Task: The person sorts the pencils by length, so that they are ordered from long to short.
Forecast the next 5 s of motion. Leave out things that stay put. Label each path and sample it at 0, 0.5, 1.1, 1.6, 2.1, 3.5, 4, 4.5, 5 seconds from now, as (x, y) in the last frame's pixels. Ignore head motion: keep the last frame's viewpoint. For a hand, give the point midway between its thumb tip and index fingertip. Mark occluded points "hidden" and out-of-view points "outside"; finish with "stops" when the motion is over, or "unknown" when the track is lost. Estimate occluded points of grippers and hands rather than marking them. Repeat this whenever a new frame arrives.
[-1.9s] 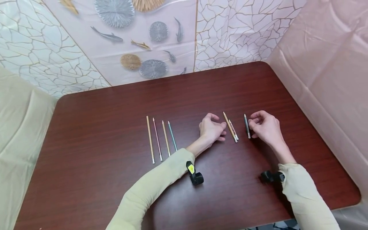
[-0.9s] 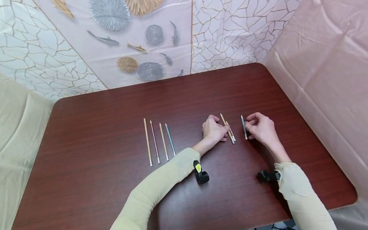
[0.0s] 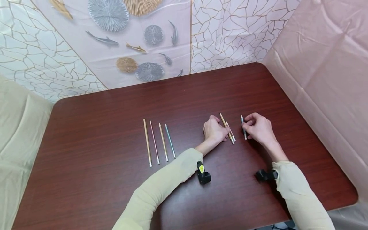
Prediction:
medium-length yellow pencil: (227, 128) (225, 130) (224, 129) (223, 129) (218, 128) (195, 132) (189, 133) (184, 135) (179, 136)
short teal pencil: (244, 127) (244, 127) (244, 127) (243, 127) (238, 126) (216, 127) (210, 128) (204, 131) (198, 134)
left hand: (227, 125) (228, 126) (228, 129) (227, 125) (221, 125) (198, 128) (191, 129) (186, 131) (182, 132)
right hand: (247, 122) (246, 123) (246, 125) (246, 124) (240, 124) (219, 125) (212, 126) (208, 128) (202, 132)

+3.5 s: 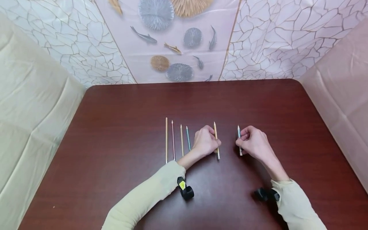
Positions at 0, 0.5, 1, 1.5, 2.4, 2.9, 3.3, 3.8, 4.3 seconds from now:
medium-length yellow pencil: (217, 141) (209, 141) (204, 141) (199, 142) stops
short teal pencil: (240, 140) (233, 140) (226, 142) (219, 143) (214, 144) (214, 145) (213, 146) (207, 147) (206, 147)
left hand: (220, 137) (212, 137) (207, 138) (203, 138) (201, 141) stops
right hand: (243, 138) (235, 139) (230, 140) (223, 142) (218, 143) (218, 143) (216, 144) (210, 144) (208, 144)

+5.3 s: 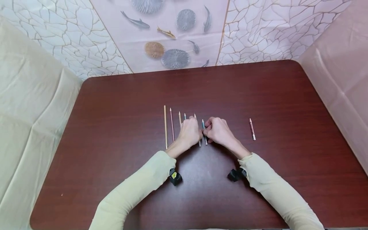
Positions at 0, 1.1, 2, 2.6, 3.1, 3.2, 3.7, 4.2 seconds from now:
left hand: (201, 128) (195, 123) (177, 120) (173, 120) stops
right hand: (208, 128) (249, 119) (257, 123) (255, 125) (254, 125) (254, 126) (253, 126) (250, 126)

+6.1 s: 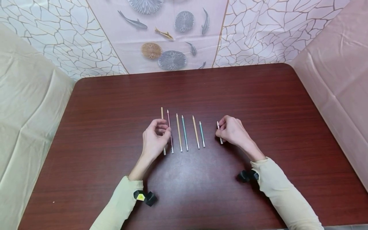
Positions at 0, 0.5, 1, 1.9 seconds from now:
short red and white pencil: (220, 132) (215, 133) (212, 133) (208, 134)
right hand: (223, 129) (219, 129) (215, 130) (212, 131)

